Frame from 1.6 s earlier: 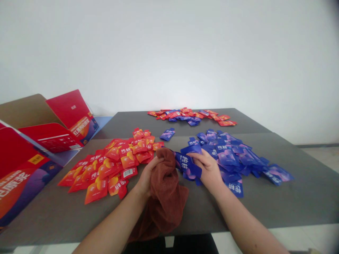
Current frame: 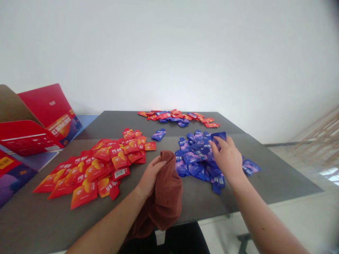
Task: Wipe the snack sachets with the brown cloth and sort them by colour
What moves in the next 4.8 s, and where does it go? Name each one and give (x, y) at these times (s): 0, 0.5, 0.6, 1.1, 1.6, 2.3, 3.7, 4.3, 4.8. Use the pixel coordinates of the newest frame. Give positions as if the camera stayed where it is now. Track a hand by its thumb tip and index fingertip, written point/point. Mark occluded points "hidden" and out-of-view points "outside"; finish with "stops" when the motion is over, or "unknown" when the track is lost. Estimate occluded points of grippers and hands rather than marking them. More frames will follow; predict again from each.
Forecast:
brown cloth: (165, 193) (160, 198) (156, 196) (162, 190) (164, 194) (163, 194) (160, 192) (165, 202) (162, 196)
blue snack sachet: (182, 167) (176, 184) (173, 182) (199, 146) hidden hidden hidden hidden hidden
blue snack sachet: (159, 134) (159, 134) (159, 134) (159, 134) (159, 134) (159, 134) (181, 151) (171, 159) (181, 185)
left hand: (168, 161)/(170, 157) (162, 164)/(161, 162) (159, 158)/(158, 158) (162, 161)/(163, 159) (167, 166)/(169, 166) (168, 168)/(169, 169) (163, 162)/(155, 147) (173, 170)/(177, 175) (163, 165)/(165, 158)
right hand: (209, 143)/(210, 138) (173, 176)/(171, 155) (174, 178)/(173, 156) (201, 148)/(203, 138) (182, 149)/(182, 143) (173, 157)/(172, 147) (193, 152)/(190, 163) (175, 160)/(171, 155) (183, 189)/(175, 187)

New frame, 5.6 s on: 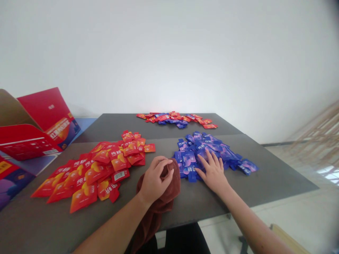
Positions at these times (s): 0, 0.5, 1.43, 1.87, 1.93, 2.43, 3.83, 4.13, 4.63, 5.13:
brown cloth: (160, 198) (162, 192) (163, 193) (165, 189) (165, 188) (167, 184) (163, 191) (162, 191) (161, 195) (157, 189)
blue snack sachet: hidden hidden hidden hidden hidden hidden (159, 133) (163, 135) (162, 152) (140, 147)
left hand: (170, 170)/(172, 163) (163, 167)/(163, 160) (167, 168)/(169, 161) (165, 165)/(167, 160) (164, 164)/(165, 160) (164, 165)/(165, 161) (164, 163)/(165, 160) (161, 160)/(161, 157) (163, 158)/(164, 155) (144, 151)/(144, 149)
right hand: (197, 168)/(199, 156) (177, 178)/(173, 167) (180, 168)/(178, 156) (184, 133)/(184, 126) (184, 129)/(185, 122) (177, 124)/(182, 119) (163, 134)/(160, 135) (168, 128)/(167, 134) (170, 147)/(167, 148) (169, 178)/(157, 171)

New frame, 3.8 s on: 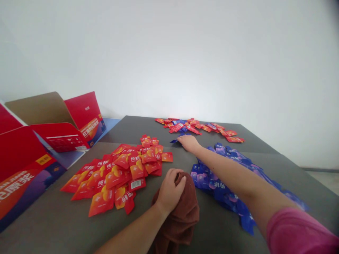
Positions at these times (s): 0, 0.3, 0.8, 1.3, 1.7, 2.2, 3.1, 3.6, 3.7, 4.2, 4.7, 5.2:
brown cloth: (180, 210) (179, 210) (178, 215) (173, 207) (179, 176) (191, 191) (190, 167) (171, 230) (167, 227) (165, 209) (165, 199) (163, 208)
blue snack sachet: (176, 140) (182, 144) (180, 162) (158, 155) (170, 159) (186, 165) (188, 150) (189, 140) (196, 139) (202, 152) (196, 152) (196, 152)
blue snack sachet: hidden hidden (187, 140) (187, 140) (187, 140) (187, 140) (187, 140) (187, 140) (187, 140) (187, 140) (187, 138) (180, 140)
left hand: (183, 177)/(184, 173) (179, 172)/(179, 169) (182, 172)/(183, 168) (164, 161)/(163, 158) (185, 179)/(189, 174) (190, 185)/(190, 166) unknown
right hand: (182, 143)/(178, 142) (190, 138)/(187, 144) (192, 161)/(187, 160) (187, 196)/(175, 186) (190, 187)/(181, 180) (199, 168)/(201, 152) (191, 177)/(193, 161) (161, 225)/(159, 200) (158, 230)/(157, 202) (160, 223)/(159, 194) (159, 223)/(161, 201) (160, 223)/(162, 200)

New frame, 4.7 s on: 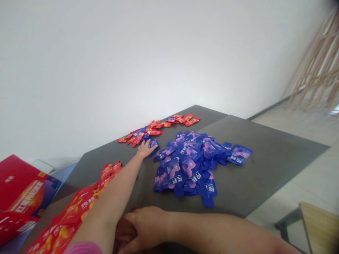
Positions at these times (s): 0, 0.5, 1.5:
brown cloth: (125, 231) (124, 243) (128, 187)
blue snack sachet: (152, 145) (145, 150) hidden
left hand: (156, 146)/(149, 141) (152, 156)/(149, 149) (135, 184)/(140, 177)
right hand: outside/(127, 234) outside/(126, 233) (130, 203)/(133, 178)

